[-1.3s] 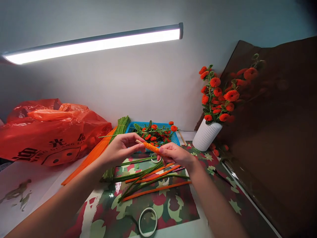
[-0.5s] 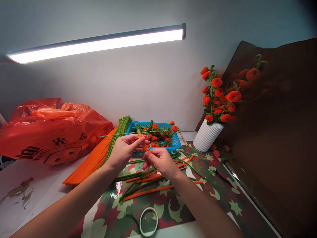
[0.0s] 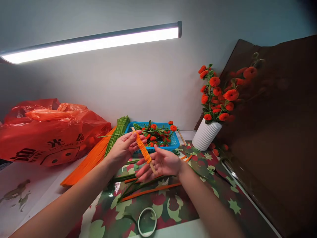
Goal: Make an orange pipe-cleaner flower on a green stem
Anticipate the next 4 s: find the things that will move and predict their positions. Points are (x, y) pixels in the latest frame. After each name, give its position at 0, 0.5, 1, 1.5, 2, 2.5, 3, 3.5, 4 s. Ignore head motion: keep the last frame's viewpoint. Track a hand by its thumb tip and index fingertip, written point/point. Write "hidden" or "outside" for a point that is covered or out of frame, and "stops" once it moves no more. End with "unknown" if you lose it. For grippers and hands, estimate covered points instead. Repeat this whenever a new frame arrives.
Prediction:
orange pipe-cleaner coil: (143, 149) (142, 149) (140, 146) (142, 147) (141, 140) (148, 162) (135, 170) (87, 144) (109, 156)
thin wooden stick: (144, 151) (143, 152) (142, 153) (144, 154) (143, 142) (149, 164) (146, 192) (143, 195) (151, 189)
left hand: (140, 133)/(140, 132) (143, 136)/(143, 137) (140, 136)/(145, 132) (143, 147)/(145, 140) (145, 141)/(144, 135) (148, 147)/(153, 166) (127, 155)/(134, 181) (82, 137)/(88, 156) (106, 141)/(115, 159)
right hand: (151, 145)/(139, 165) (143, 161)/(140, 163) (142, 160)/(136, 165) (144, 160)/(137, 162) (145, 152)/(144, 157) (156, 183)/(160, 199) (148, 205)/(154, 225) (159, 215)/(162, 227) (173, 160)/(173, 158)

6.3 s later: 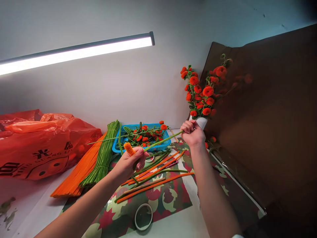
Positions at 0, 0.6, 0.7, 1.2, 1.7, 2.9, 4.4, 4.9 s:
orange pipe-cleaner coil: (130, 149) (130, 158) (129, 158) (122, 158) (115, 157) (114, 137) (91, 138) (91, 137)
green pipe cleaner: (162, 141) (164, 152) (163, 152) (163, 153) (160, 152) (129, 147) (141, 200) (140, 200)
left hand: (143, 150)/(146, 158) (140, 171)/(135, 173) (139, 169)/(134, 173) unknown
right hand: (190, 119)/(195, 126) (193, 114)/(199, 125) (194, 115)/(200, 126) (197, 113)/(202, 125) (203, 113)/(206, 127) (134, 150)/(130, 151) (121, 162)/(122, 170) (118, 163)/(119, 165)

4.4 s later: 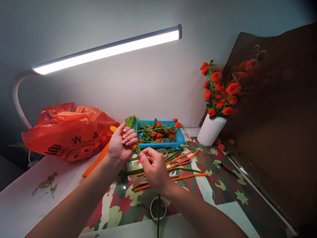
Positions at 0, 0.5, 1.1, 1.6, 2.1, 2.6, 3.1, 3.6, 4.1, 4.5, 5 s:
orange pipe-cleaner coil: (115, 130) (116, 129) (114, 129) (108, 127) (116, 131) (132, 145) (133, 148) (127, 146) (129, 149) (131, 149) (132, 150)
green pipe cleaner: (158, 192) (157, 192) (158, 192) (160, 188) (157, 188) (158, 186) (158, 187) (164, 187) (163, 186) (161, 188) (161, 188)
left hand: (126, 124)/(123, 132) (128, 125)/(124, 134) (130, 126)/(125, 136) (124, 122)/(118, 133) (132, 126)/(127, 137) (119, 118)/(118, 134) (124, 121)/(118, 138) (115, 118)/(107, 134) (120, 119)/(112, 136) (120, 119)/(113, 138) (122, 121)/(115, 139)
right hand: (140, 154)/(140, 162) (137, 155)/(138, 157) (136, 157)/(138, 168) (139, 155)/(138, 165) (140, 152)/(139, 163) (141, 151)/(141, 163) (140, 152)/(140, 162) (139, 157)/(139, 167) (143, 152)/(145, 162) (139, 158)/(140, 167) (139, 155)/(142, 164)

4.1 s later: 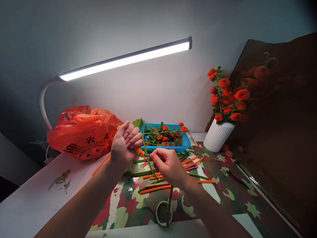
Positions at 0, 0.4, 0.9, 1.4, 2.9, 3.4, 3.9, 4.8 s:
orange pipe-cleaner coil: (138, 151) (140, 151) (141, 152) (129, 131) (144, 127) (138, 126) (142, 128) (139, 133)
green pipe cleaner: (171, 190) (168, 191) (169, 192) (166, 189) (163, 194) (159, 190) (159, 190) (152, 183)
left hand: (130, 122)/(123, 138) (131, 122)/(124, 139) (133, 124)/(126, 141) (142, 125)/(140, 138) (144, 128)/(146, 137) (138, 124)/(140, 134) (142, 128)/(147, 138) (136, 126)/(141, 134)
right hand: (151, 155)/(153, 165) (147, 160)/(148, 169) (148, 157)/(150, 167) (149, 153)/(151, 163) (152, 154)/(153, 164) (150, 155)/(151, 168) (151, 152)/(152, 166) (147, 157)/(147, 168)

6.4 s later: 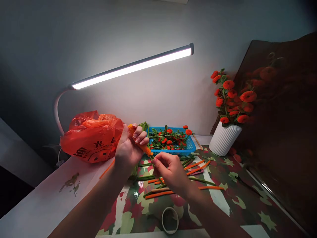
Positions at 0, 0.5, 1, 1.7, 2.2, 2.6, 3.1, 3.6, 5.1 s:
orange pipe-cleaner coil: (141, 142) (142, 131) (137, 129) (133, 128) (140, 129) (142, 131) (136, 130) (141, 132) (144, 139)
green pipe cleaner: (154, 160) (155, 160) (159, 177) (156, 167) (155, 163) (154, 163) (154, 162) (153, 160) (153, 152)
left hand: (128, 122)/(135, 130) (139, 128)/(141, 144) (135, 127)/(138, 141) (130, 127)/(133, 137) (136, 128)/(138, 139) (139, 130)/(143, 143) (134, 128)/(137, 140) (139, 131)/(142, 144) (145, 131)/(139, 128)
right hand: (153, 159)/(154, 168) (151, 160)/(154, 172) (151, 163)/(154, 177) (151, 164)/(152, 174) (153, 162)/(154, 173) (153, 161)/(157, 173) (154, 160)/(156, 171) (153, 160)/(157, 173) (169, 152)/(168, 142)

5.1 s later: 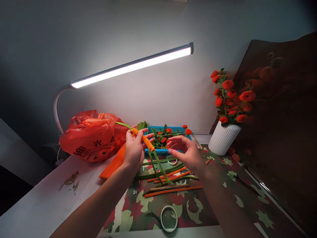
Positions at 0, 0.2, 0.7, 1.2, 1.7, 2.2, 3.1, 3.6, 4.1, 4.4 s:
orange pipe-cleaner coil: (144, 139) (146, 141) (170, 152) (168, 155) (170, 155) (170, 154) (170, 160) (170, 160) (171, 161) (169, 163)
green pipe cleaner: (153, 151) (156, 151) (178, 139) (170, 136) (170, 142) (169, 143) (169, 147) stops
left hand: (144, 131)/(138, 128) (146, 133)/(140, 131) (167, 147)/(168, 140) (166, 144)/(166, 141) (166, 144)/(164, 143) (165, 145)/(164, 145) (168, 149)/(169, 148) stops
right hand: (168, 151)/(167, 141) (160, 162)/(157, 152) (178, 139)/(172, 136) (177, 143)/(169, 134) (178, 142)/(171, 139) (182, 144)/(170, 141) (171, 146)/(168, 147) (171, 147)/(169, 150) (170, 146)/(168, 147) (172, 148)/(171, 144)

